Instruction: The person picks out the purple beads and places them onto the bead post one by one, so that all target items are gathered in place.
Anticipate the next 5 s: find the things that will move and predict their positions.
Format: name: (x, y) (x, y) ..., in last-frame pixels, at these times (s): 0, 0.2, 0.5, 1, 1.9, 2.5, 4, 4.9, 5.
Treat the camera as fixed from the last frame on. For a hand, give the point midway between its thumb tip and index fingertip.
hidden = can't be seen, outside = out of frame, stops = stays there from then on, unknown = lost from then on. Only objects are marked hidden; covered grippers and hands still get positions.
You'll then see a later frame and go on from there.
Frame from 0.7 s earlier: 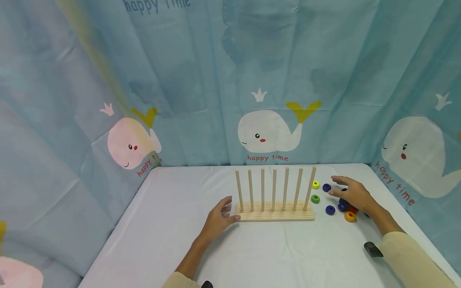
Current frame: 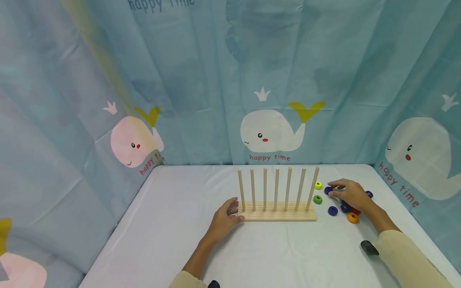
purple wooden bead: (328, 190) (329, 191) (330, 191) (331, 183) (333, 165) (320, 161) (273, 166) (254, 165) (253, 165)
right hand: (327, 191) (327, 192) (328, 192) (329, 185) (332, 168) (319, 162) (270, 168) (252, 167) (251, 167)

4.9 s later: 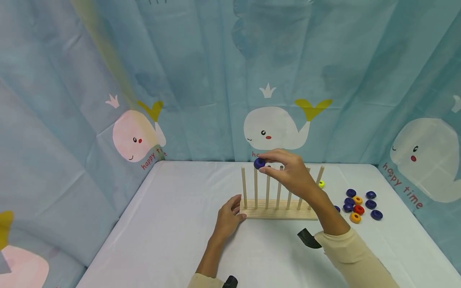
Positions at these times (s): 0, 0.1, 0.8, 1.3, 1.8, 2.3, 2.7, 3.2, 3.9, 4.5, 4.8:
purple wooden bead: (259, 163) (258, 163) (249, 166) (245, 166) (245, 207) stops
right hand: (256, 165) (254, 165) (245, 167) (241, 167) (240, 167) (252, 164) (277, 159) (306, 161) (328, 172) (337, 185) (336, 191)

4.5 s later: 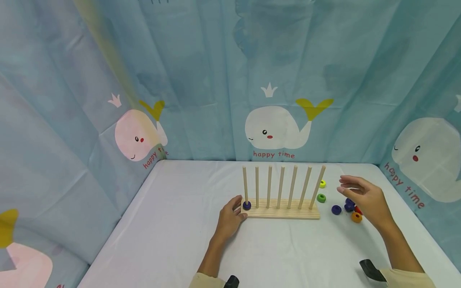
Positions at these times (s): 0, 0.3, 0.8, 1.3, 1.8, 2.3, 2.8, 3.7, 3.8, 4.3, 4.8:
purple wooden bead: (336, 210) (336, 210) (336, 210) (336, 210) (332, 210) (329, 212) (329, 212) (334, 200) (334, 198) (338, 187) (341, 180)
right hand: (338, 185) (337, 190) (335, 199) (332, 203) (328, 206) (325, 211) (325, 212) (331, 200) (332, 198) (336, 188) (340, 180)

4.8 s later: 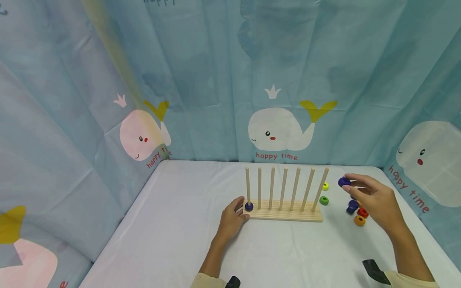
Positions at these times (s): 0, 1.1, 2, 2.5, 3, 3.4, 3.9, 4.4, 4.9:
purple wooden bead: (344, 182) (338, 172) (313, 167) (299, 166) (287, 165) (279, 165) (270, 166) (260, 166) (252, 167)
right hand: (343, 183) (337, 174) (313, 170) (299, 167) (286, 166) (277, 166) (267, 167) (256, 167) (247, 168)

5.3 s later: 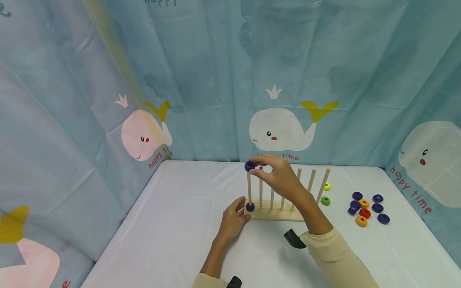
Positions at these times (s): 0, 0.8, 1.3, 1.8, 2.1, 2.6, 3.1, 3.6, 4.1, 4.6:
purple wooden bead: (250, 166) (250, 204) stops
right hand: (246, 167) (250, 167) (271, 164) (294, 166) (307, 167) (329, 169) (350, 173) (367, 176) (386, 183) (391, 194)

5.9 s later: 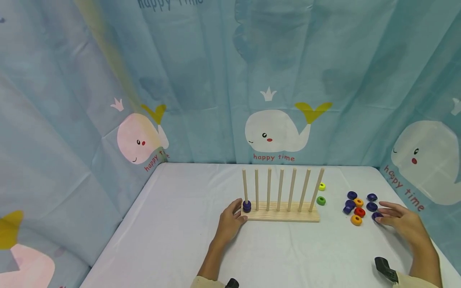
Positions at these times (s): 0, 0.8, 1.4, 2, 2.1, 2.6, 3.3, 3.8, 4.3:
purple wooden bead: (377, 217) (379, 212) (379, 199) (364, 189) (363, 187) (352, 182) (342, 168) (331, 161) (310, 158)
right hand: (380, 212) (381, 209) (381, 195) (364, 185) (362, 184) (352, 181) (343, 167) (330, 161) (309, 160)

